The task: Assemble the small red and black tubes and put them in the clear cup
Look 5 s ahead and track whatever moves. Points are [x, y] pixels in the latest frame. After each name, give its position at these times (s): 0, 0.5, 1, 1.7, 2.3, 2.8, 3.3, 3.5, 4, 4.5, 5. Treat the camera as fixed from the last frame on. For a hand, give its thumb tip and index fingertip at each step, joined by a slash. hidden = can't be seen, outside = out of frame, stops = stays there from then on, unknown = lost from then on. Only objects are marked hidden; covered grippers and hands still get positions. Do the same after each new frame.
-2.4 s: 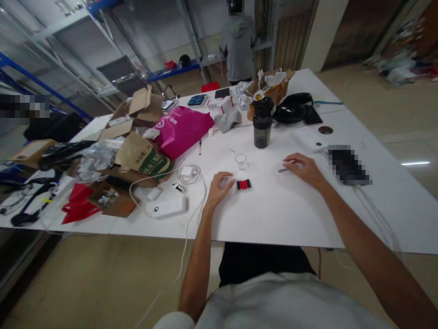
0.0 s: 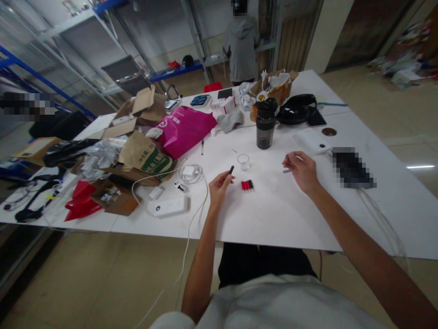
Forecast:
small black tube: [231, 170] [246, 169] [250, 173] [252, 176] stops
tiny metal insert: [283, 163] [263, 167] [261, 171] [257, 176] hidden hidden hidden hidden hidden hidden hidden
left hand: [232, 176]/[231, 172] [244, 171]/[244, 167] [245, 174]/[247, 171] [248, 177]/[250, 174] [249, 178]/[251, 174] [250, 179]/[252, 174] [249, 177]/[249, 174] stops
right hand: [289, 155]/[290, 156] [266, 167]/[265, 168] [263, 173]/[262, 171] [258, 178]/[258, 176] [258, 178]/[258, 177] [260, 176]/[259, 179] [260, 177]/[260, 179] [259, 176]/[260, 180] [261, 173]/[262, 180] [259, 177]/[259, 178] [261, 173]/[262, 180]

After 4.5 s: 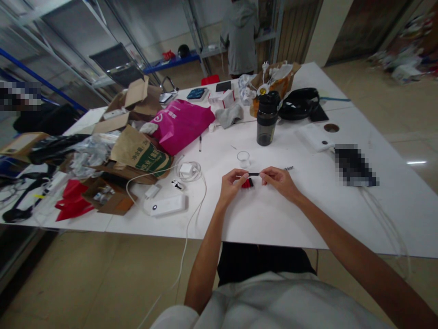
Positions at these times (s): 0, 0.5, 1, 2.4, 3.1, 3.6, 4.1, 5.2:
small black tube: [254, 174] [254, 173] [253, 173] [255, 175] [241, 166] [226, 149] [238, 140] [243, 158]
left hand: [249, 175]/[247, 175] [249, 175]/[248, 174] [249, 174]/[247, 174] [251, 177]/[249, 175] [244, 173]/[241, 169] [236, 168]/[238, 168] [231, 165]/[236, 171] [231, 165]/[234, 170]
right hand: [260, 176]/[260, 176] [262, 171]/[262, 179] [259, 176]/[260, 176] [262, 172]/[263, 181] [240, 161]/[243, 163] [222, 143]/[227, 144] [235, 134]/[238, 134] [243, 154]/[242, 157]

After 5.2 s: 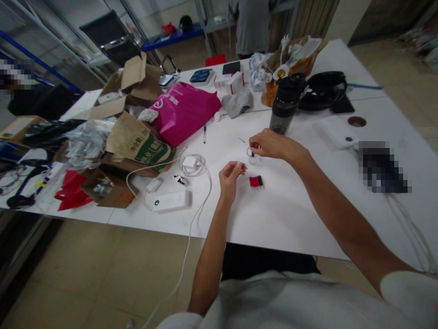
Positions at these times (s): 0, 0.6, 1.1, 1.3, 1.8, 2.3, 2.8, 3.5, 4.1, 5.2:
right hand: [253, 149]/[252, 152] [254, 150]/[254, 154] [254, 148]/[253, 152] [253, 149]/[253, 152] [253, 149]/[253, 152] [254, 149]/[253, 153] [254, 150]/[253, 154] [253, 149]/[252, 151] [259, 140]/[257, 142] [324, 147]/[324, 148]

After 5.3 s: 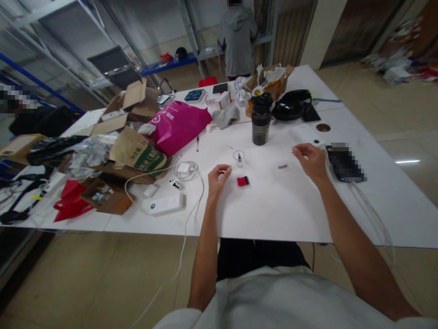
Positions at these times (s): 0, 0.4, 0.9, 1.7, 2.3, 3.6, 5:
small red tube: [238, 182] [238, 182] [237, 182] [234, 182] [214, 169] [232, 167] [248, 174]
tiny metal insert: [279, 167] [279, 166] [279, 165] [286, 154] [294, 150] [269, 160] [254, 174]
left hand: [231, 168]/[230, 169] [241, 188]/[237, 172] [242, 189]/[239, 177] [241, 188]/[239, 184] [210, 165]/[213, 166] [228, 167]/[228, 166] [245, 177]/[244, 174]
right hand: [292, 149]/[293, 149] [279, 165]/[280, 164] [279, 167]/[279, 167] [286, 154]/[287, 154] [296, 145]/[299, 147] [270, 160]/[273, 158] [255, 176]/[255, 175]

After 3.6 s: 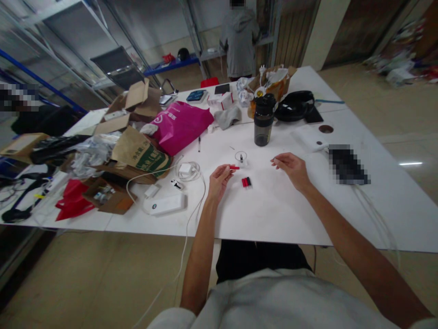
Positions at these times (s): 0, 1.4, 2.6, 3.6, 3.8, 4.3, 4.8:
small red tube: [234, 168] [251, 175] stops
tiny metal insert: [272, 161] [257, 175] [257, 173] hidden hidden hidden hidden
left hand: [230, 168]/[230, 167] [247, 177]/[246, 175] [246, 175]/[245, 173] [246, 176]/[244, 173] stops
right hand: [273, 161]/[276, 159] [257, 177]/[258, 176] [258, 177]/[258, 174] [258, 176]/[258, 175] [258, 177]/[258, 175] [259, 175]/[260, 179] [259, 175]/[261, 180]

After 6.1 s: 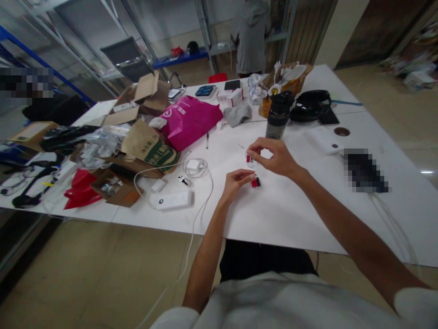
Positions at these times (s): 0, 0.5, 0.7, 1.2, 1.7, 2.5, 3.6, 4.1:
small red tube: [248, 159] [247, 139] [251, 140] [254, 147] [251, 147] [253, 149] [254, 154] [254, 156]
left hand: [256, 176]/[254, 173] [246, 169]/[243, 168] stops
right hand: [247, 152]/[249, 156] [243, 135]/[248, 137] [247, 135]/[250, 138] [248, 142]/[254, 145] [247, 143]/[251, 144] [252, 143]/[252, 146] [253, 149]/[254, 153] [248, 154]/[253, 153]

